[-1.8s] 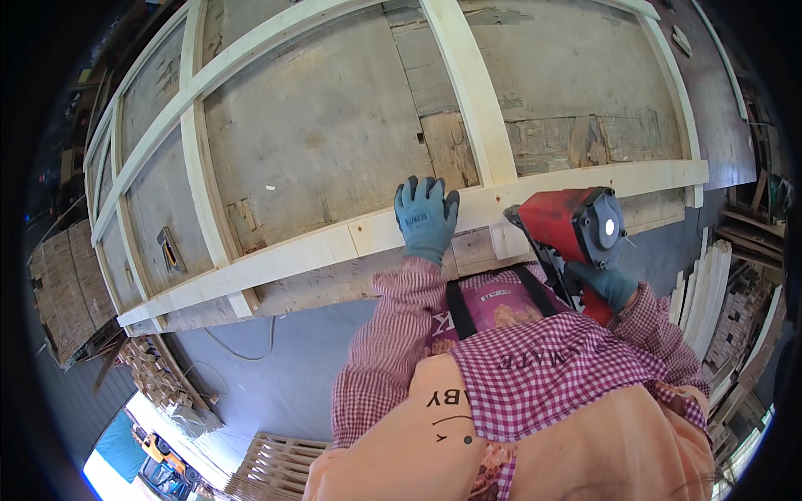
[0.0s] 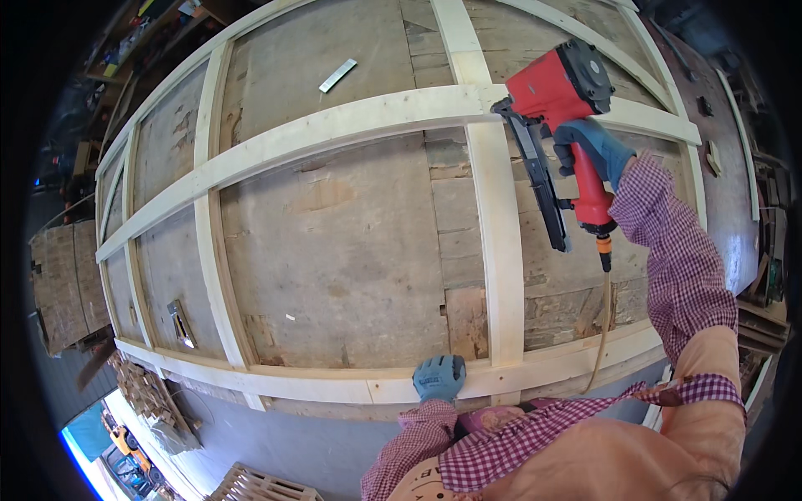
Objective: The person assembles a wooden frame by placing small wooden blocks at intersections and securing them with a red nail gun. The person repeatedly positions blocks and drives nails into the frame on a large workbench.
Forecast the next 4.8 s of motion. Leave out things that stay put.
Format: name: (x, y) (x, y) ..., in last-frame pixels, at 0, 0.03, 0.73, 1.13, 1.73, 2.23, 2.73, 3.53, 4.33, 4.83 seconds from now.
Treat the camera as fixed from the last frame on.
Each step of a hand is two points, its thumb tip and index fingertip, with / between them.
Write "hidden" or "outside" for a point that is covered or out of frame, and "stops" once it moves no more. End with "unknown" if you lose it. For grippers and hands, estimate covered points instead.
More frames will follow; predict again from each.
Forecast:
red pneumatic nail gun: (564, 115) (566, 117) (531, 83) (535, 99) (541, 118) (543, 118) (624, 380) hidden hidden (727, 328)
left hand: (459, 368)/(450, 361) (460, 368)/(450, 361) (462, 368)/(451, 361) (462, 367)/(452, 360) (463, 365)/(453, 359) (463, 364)/(453, 359) (457, 349)/(447, 349) (572, 365)/(573, 345) (643, 337)/(642, 301) (668, 328)/(662, 306)
right hand: (556, 131)/(557, 138) (557, 133)/(557, 139) (523, 97)/(524, 107) (529, 117)/(530, 125) (531, 136)/(535, 142) (532, 137)/(533, 145) (613, 397)/(618, 377) (590, 457)/(587, 459) (668, 405)/(666, 407) (722, 341)/(721, 340)

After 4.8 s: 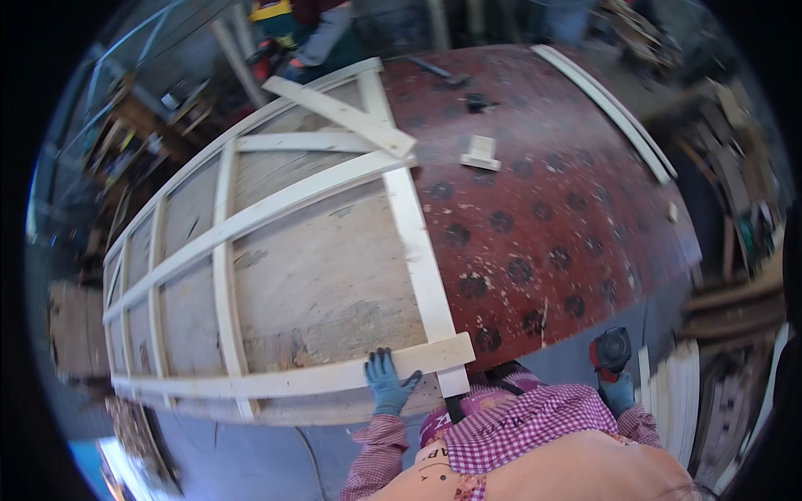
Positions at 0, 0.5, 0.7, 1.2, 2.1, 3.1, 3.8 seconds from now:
red pneumatic nail gun: (610, 358) (557, 238) (562, 229) (564, 234) (572, 230) (570, 238) (587, 251)
left hand: (422, 373)/(387, 348) (450, 372)/(410, 367) (454, 359)/(410, 357) (468, 352)/(414, 350) unknown
right hand: (601, 380)/(605, 378) (563, 255)/(561, 252) (565, 246)/(562, 239) (565, 249)/(562, 235) (573, 243)/(569, 228) (571, 254)/(566, 239) (591, 265)/(583, 258)

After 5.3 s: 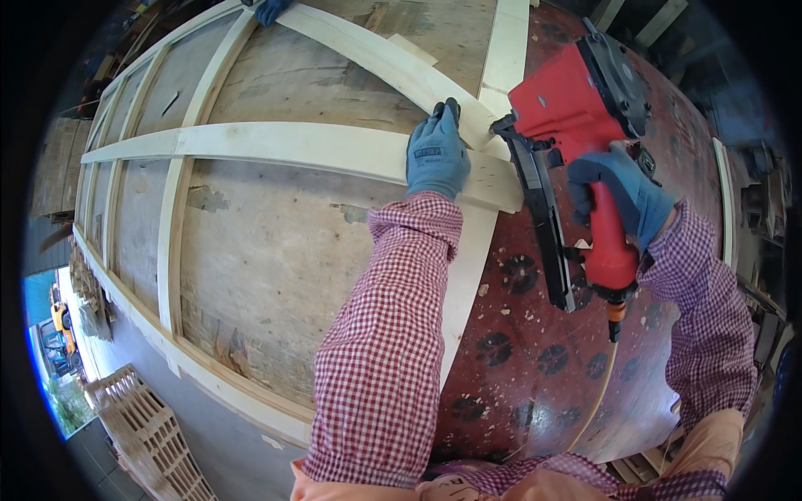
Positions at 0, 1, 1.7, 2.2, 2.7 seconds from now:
red pneumatic nail gun: (579, 144) (581, 157) (614, 361) (602, 327) (595, 280)
left hand: (454, 136)/(446, 101) (453, 136)/(449, 103) (446, 138)/(437, 102) (463, 341)/(441, 308) (393, 434)/(352, 418)
right hand: (578, 170)/(583, 192) (586, 196)/(592, 220) (601, 386)/(597, 396) (581, 341)/(587, 325) (590, 307)/(606, 290)

